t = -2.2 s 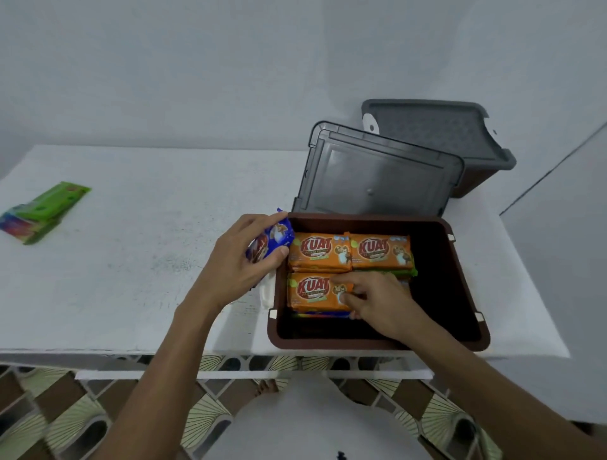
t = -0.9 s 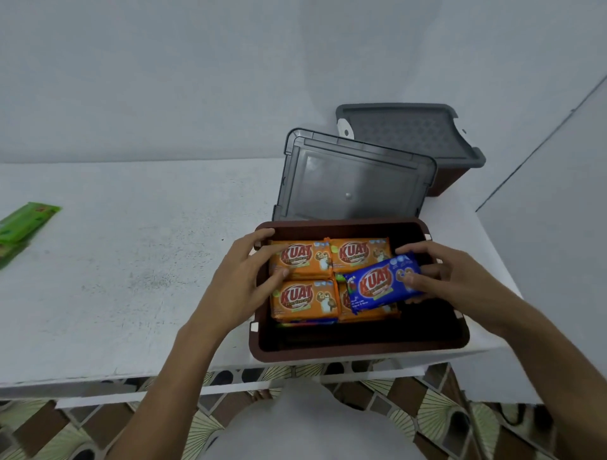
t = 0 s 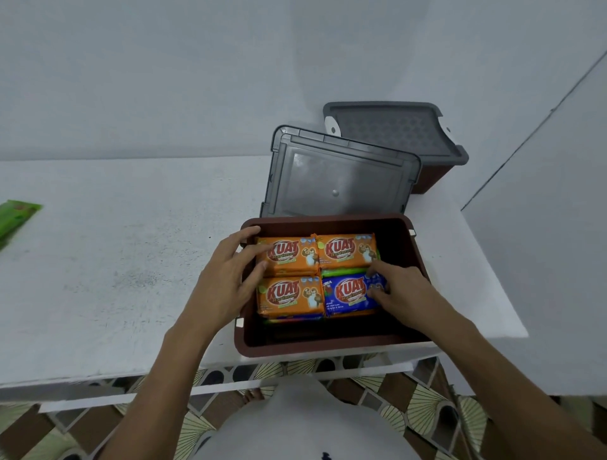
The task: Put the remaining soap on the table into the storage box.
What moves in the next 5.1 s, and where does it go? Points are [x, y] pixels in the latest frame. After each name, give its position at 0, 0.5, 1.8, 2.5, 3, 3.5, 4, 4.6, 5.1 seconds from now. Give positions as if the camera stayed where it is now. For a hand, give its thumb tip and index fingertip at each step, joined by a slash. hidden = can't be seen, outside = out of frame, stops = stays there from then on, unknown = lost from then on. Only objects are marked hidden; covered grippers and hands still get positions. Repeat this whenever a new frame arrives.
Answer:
green soap packets: [14, 217] [14, 217] outside [112, 182] [261, 209] [299, 286] [289, 290] stops
rainbow soap packet: outside outside outside [9, 215] [163, 215] [224, 234] [227, 233] [267, 246] [364, 273]
left hand: [264, 264]/[268, 246] [207, 256]/[211, 233] [5, 242]/outside [26, 218]/[26, 207] [177, 227]/[166, 202] [231, 249]/[217, 219] [233, 247]/[218, 217] [262, 255]/[258, 222] [264, 251]/[263, 233]
right hand: [365, 288]/[366, 271] [263, 224]/[269, 212] [20, 217]/outside [122, 187]/[105, 153] [270, 209]/[268, 185] [313, 292]/[306, 263] [296, 287]/[294, 256] [294, 244]/[293, 220] [391, 271]/[377, 247]

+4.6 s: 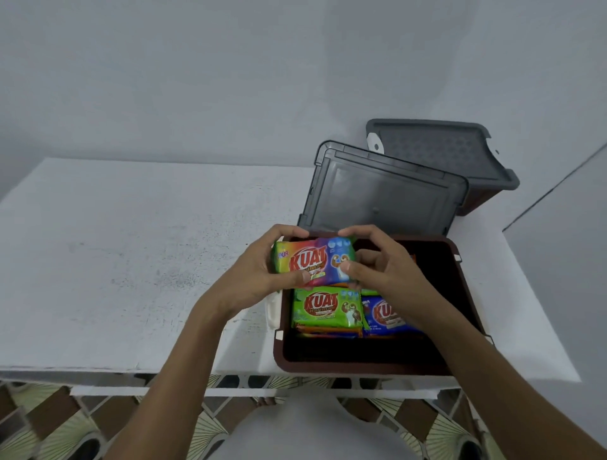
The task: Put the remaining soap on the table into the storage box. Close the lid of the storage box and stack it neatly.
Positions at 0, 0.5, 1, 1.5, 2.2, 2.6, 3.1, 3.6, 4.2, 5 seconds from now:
rainbow soap packet: [314, 262] [408, 297] [389, 308] [390, 313] [390, 313] [390, 313] [390, 313] hidden hidden hidden
gray box lid: [382, 194] [382, 194] [382, 194] [382, 194] [372, 199] [368, 176] [370, 254] [366, 288] [363, 293] [352, 266]
brown storage box: [379, 306] [379, 306] [379, 306] [379, 306] [379, 306] [379, 306] [379, 306] [379, 306] [374, 321] [366, 340]
left hand: [309, 270]/[306, 236] [306, 265]/[305, 247] [302, 266]/[303, 252] [309, 246]/[304, 231] [319, 171]/[307, 198] [284, 146]/[298, 172] [303, 230]/[303, 214] [295, 271]/[273, 239] [295, 276]/[270, 267] [289, 239]/[272, 242]
right hand: [341, 261]/[341, 237] [441, 299]/[426, 271] [409, 309]/[406, 280] [427, 256]/[425, 240] [454, 212]/[442, 225] [493, 191]/[451, 197] [465, 241]/[457, 221] [461, 281]/[453, 259] [462, 285]/[452, 265] [446, 258]/[460, 232]

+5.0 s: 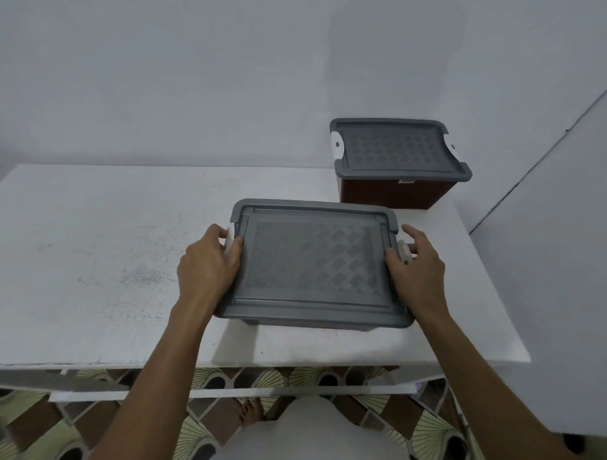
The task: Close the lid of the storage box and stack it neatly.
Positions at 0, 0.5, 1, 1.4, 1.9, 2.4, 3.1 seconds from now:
gray box lid: [314, 260] [312, 260] [312, 259] [314, 261] [360, 250] [418, 233] [420, 227]
brown storage box: [312, 325] [311, 321] [308, 320] [310, 322] [363, 307] [417, 289] [418, 282]
left hand: [241, 232]/[227, 235] [236, 232]/[233, 235] [237, 232]/[235, 237] [236, 232]/[237, 248] [285, 224]/[274, 247] [349, 209]/[337, 231] [356, 201]/[343, 212]
right hand: [391, 245]/[405, 221] [402, 246]/[399, 240] [387, 250]/[392, 234] [379, 239]/[394, 234] [417, 220]/[428, 221] [473, 204]/[481, 214] [480, 201]/[490, 214]

